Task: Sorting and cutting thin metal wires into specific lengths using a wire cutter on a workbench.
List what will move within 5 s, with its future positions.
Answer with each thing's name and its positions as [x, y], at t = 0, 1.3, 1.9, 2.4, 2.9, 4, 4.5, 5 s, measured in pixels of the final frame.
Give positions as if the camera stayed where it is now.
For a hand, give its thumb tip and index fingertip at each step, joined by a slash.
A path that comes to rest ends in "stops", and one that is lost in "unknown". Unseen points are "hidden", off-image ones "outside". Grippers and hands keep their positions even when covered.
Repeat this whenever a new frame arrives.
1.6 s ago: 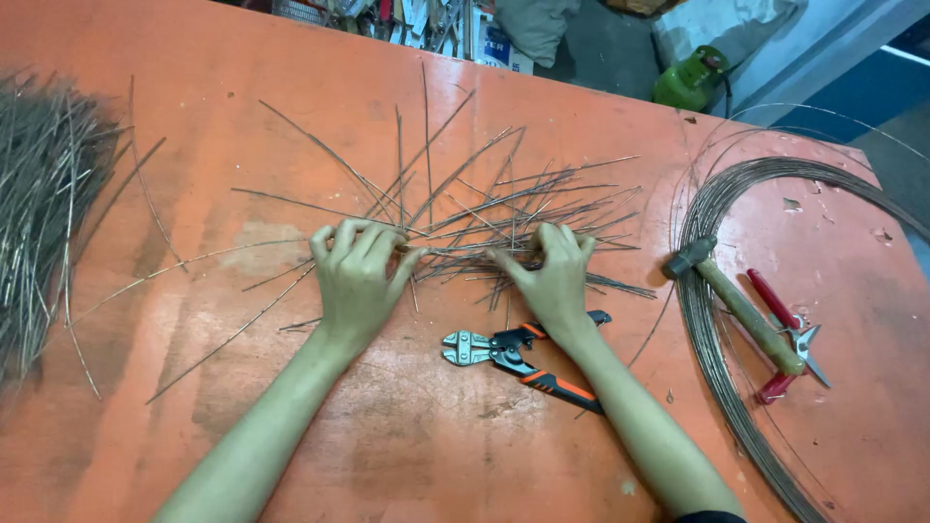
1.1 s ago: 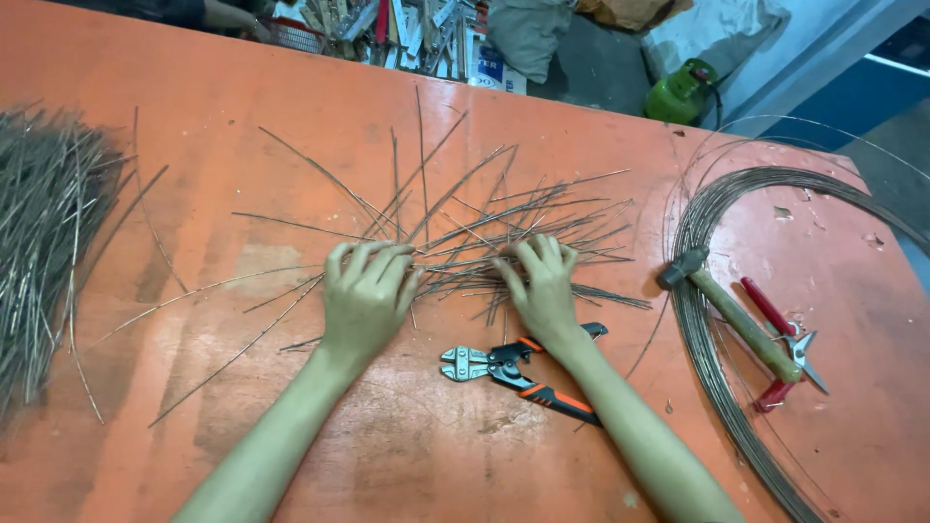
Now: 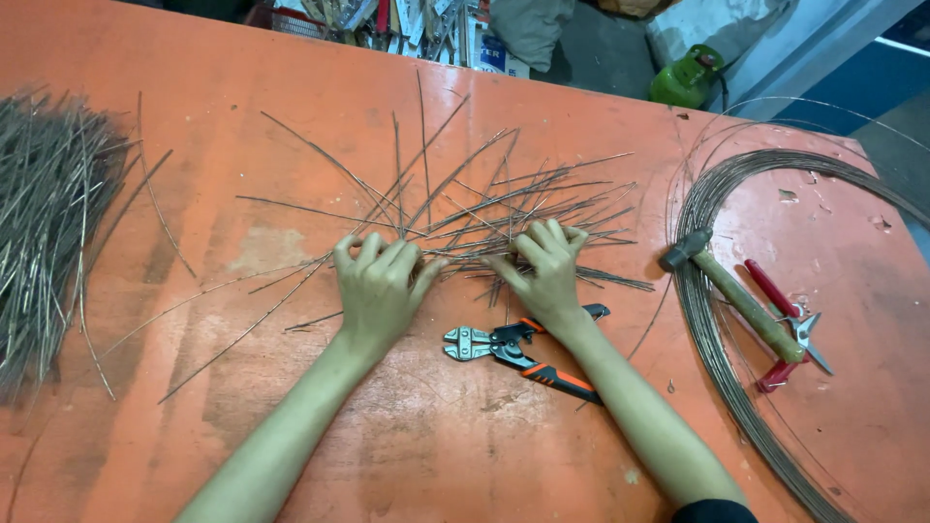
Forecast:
long curved thin metal wire: [225, 285] [238, 291] [241, 293] [251, 294] [250, 294] [236, 290] [216, 279] [202, 285]
left hand: [446, 261]/[416, 269] [441, 253]/[402, 273] [434, 256]/[405, 274] [438, 258]/[410, 273] [441, 260]/[416, 269] [424, 251]/[415, 248] [399, 237]/[388, 243] [405, 238]/[395, 243]
right hand: [482, 257]/[513, 262] [474, 261]/[504, 257] [478, 253]/[514, 221] [468, 256]/[539, 174] [466, 261]/[543, 175] [482, 253]/[498, 254] [497, 280]/[510, 249] [571, 367]/[557, 310]

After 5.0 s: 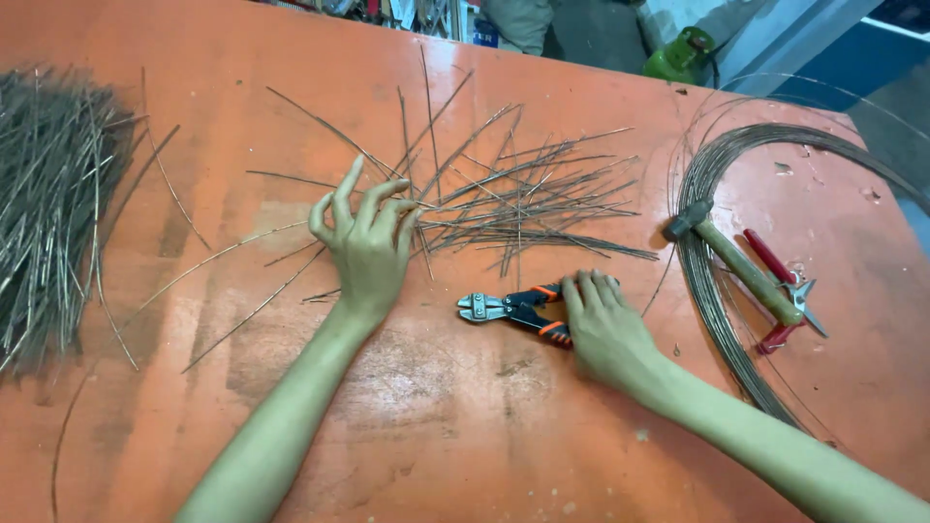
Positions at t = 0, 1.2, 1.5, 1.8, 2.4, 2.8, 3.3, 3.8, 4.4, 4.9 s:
orange and black wire cutter: [526, 309] [471, 287] [466, 273] [469, 272] [485, 258] [504, 287] [479, 316] stops
long curved thin metal wire: [225, 250] [203, 272] [200, 269] [209, 261] [204, 272] [202, 260] [247, 293] [302, 270] [235, 174] [230, 285]
left hand: [421, 203]/[412, 209] [416, 206]/[411, 208] [419, 203]/[411, 208] [418, 202]/[410, 208] [428, 204]/[418, 207] [415, 196]/[409, 198] [482, 247]/[499, 232] [483, 196]/[480, 165] [430, 112]/[429, 108] [458, 226]/[446, 219]
right hand: [581, 333]/[566, 278] [486, 351]/[470, 347] [476, 331]/[460, 324] [481, 337]/[468, 325] [489, 291]/[495, 314] [509, 335]/[522, 304] [497, 266]/[502, 245] [563, 239]/[578, 244] [575, 214]/[585, 218] [518, 242]/[529, 217]

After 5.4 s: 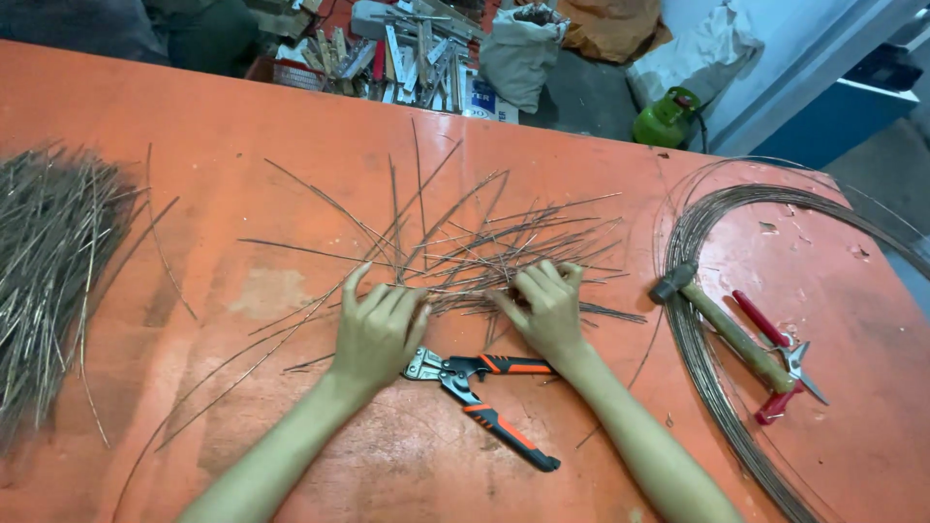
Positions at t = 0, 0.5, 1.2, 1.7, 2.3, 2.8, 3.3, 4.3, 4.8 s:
long curved thin metal wire: [240, 352] [258, 329] [251, 326] [251, 319] [220, 351] [237, 339] [253, 335] stops
left hand: [428, 304]/[426, 295] [446, 323]/[423, 322] [452, 319]/[442, 320] [438, 303]/[432, 305] [385, 314]/[376, 307] [393, 311]/[385, 304] [392, 302]/[384, 303] [396, 304]/[385, 307] [403, 313]/[390, 314]
right hand: [487, 292]/[515, 296] [460, 316]/[490, 313] [467, 314]/[492, 312] [477, 307]/[507, 305] [501, 290]/[526, 281] [505, 288]/[536, 290] [446, 287]/[496, 219] [444, 300]/[503, 215] [441, 311]/[498, 219]

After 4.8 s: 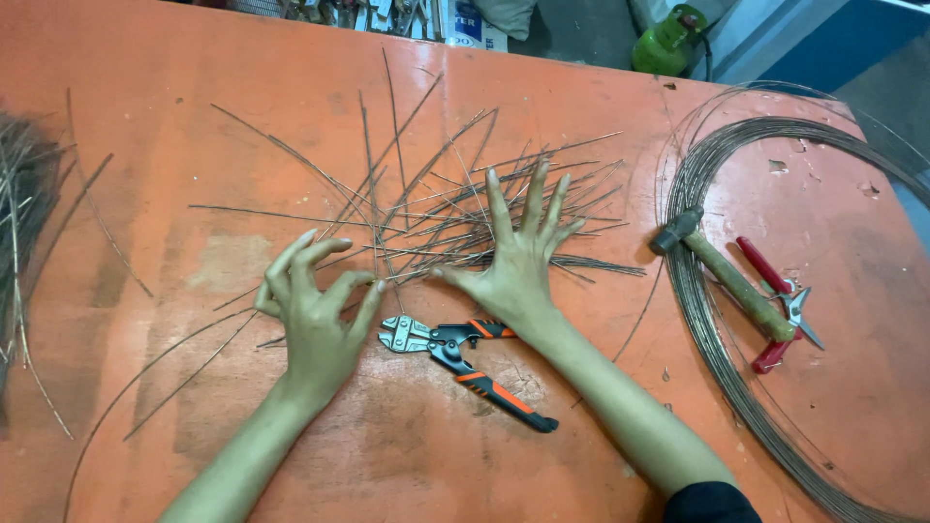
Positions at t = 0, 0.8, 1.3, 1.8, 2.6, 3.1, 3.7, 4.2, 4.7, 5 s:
orange and black wire cutter: [452, 349] [452, 349] [452, 349] [452, 349] [467, 345] [470, 330] [449, 313] [447, 302] [460, 311] [467, 323]
long curved thin metal wire: [218, 321] [210, 325] [212, 330] [212, 330] [169, 346] [166, 347] [178, 349] [175, 354] [154, 360] [162, 354]
left hand: [384, 281]/[369, 282] [384, 281]/[374, 282] [381, 283]/[377, 271] [382, 278]/[369, 285] [356, 261]/[355, 256] [352, 258]/[353, 249] [358, 252]/[357, 243] [364, 249]/[358, 254] [326, 245]/[320, 235] [348, 247]/[363, 229]
right hand: [427, 275]/[486, 170] [422, 274]/[474, 169] [426, 262]/[463, 224] [426, 262]/[460, 190] [510, 405]/[504, 317] [509, 386]/[478, 354] [446, 360]/[448, 355] [437, 353]/[444, 344] [466, 352]/[472, 358] [482, 366]/[501, 316]

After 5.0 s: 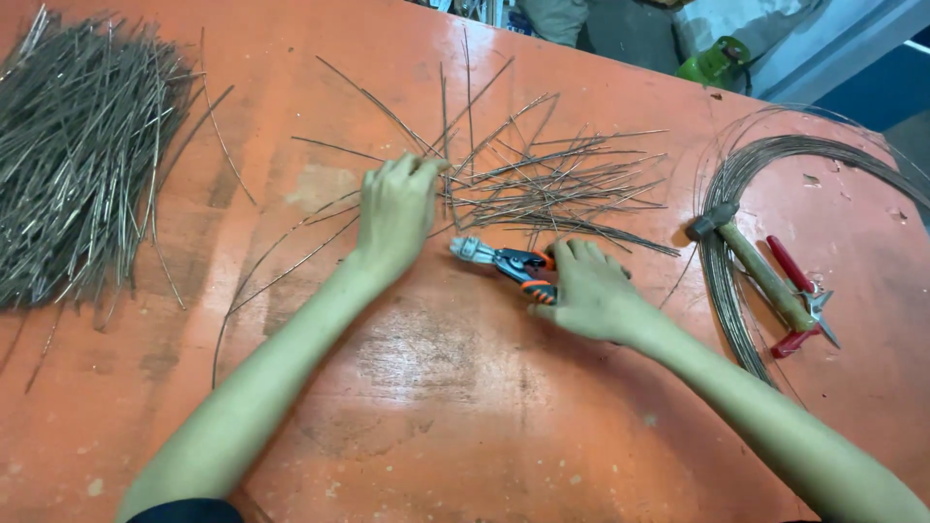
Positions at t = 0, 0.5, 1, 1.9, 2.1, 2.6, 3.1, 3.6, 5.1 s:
long curved thin metal wire: [269, 250] [342, 258] [399, 303] [322, 208] [326, 229] [313, 214] [323, 209] [316, 198] [323, 203]
left hand: [430, 185]/[446, 171] [510, 226]/[534, 202] [452, 161]/[460, 148] [494, 202]/[483, 201] [492, 237]/[479, 241] [450, 206]/[439, 208] [449, 208]/[442, 205] [457, 212]/[462, 198] [443, 197]/[443, 189]
right hand: [532, 307]/[551, 269] [527, 241]/[542, 215] [628, 152]/[647, 168] [534, 210]/[549, 206] [517, 235]/[548, 229] [542, 209]/[569, 209] [543, 202]/[580, 202] [531, 211]/[551, 208] [491, 184]/[514, 151]

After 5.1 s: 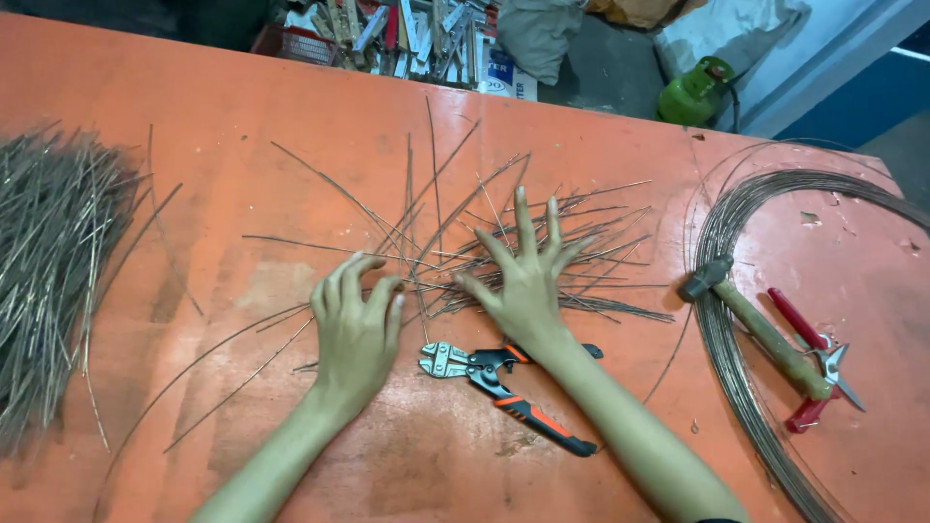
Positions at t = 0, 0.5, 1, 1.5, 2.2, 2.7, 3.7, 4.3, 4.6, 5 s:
orange and black wire cutter: [491, 375] [491, 375] [491, 375] [491, 375] [491, 375] [497, 371] [472, 351] [459, 345] stops
long curved thin metal wire: [262, 321] [273, 325] [267, 329] [266, 334] [253, 330] [255, 329] [229, 344] [219, 358] [227, 356] [230, 355]
left hand: [399, 295]/[398, 286] [412, 302]/[413, 291] [409, 301]/[409, 296] [405, 298]/[408, 273] [390, 300]/[403, 287] [379, 303]/[402, 278] [389, 291]/[397, 281] [377, 295]/[384, 283] [383, 297]/[390, 287] [393, 293]/[394, 286]
right hand: [452, 275]/[475, 235] [440, 298]/[487, 200] [441, 296]/[494, 198] [449, 291]/[503, 206] [464, 338]/[472, 251] [537, 444]/[524, 342] [482, 415]/[483, 355] [463, 406]/[458, 397] [463, 391]/[461, 389] [460, 390]/[457, 379]

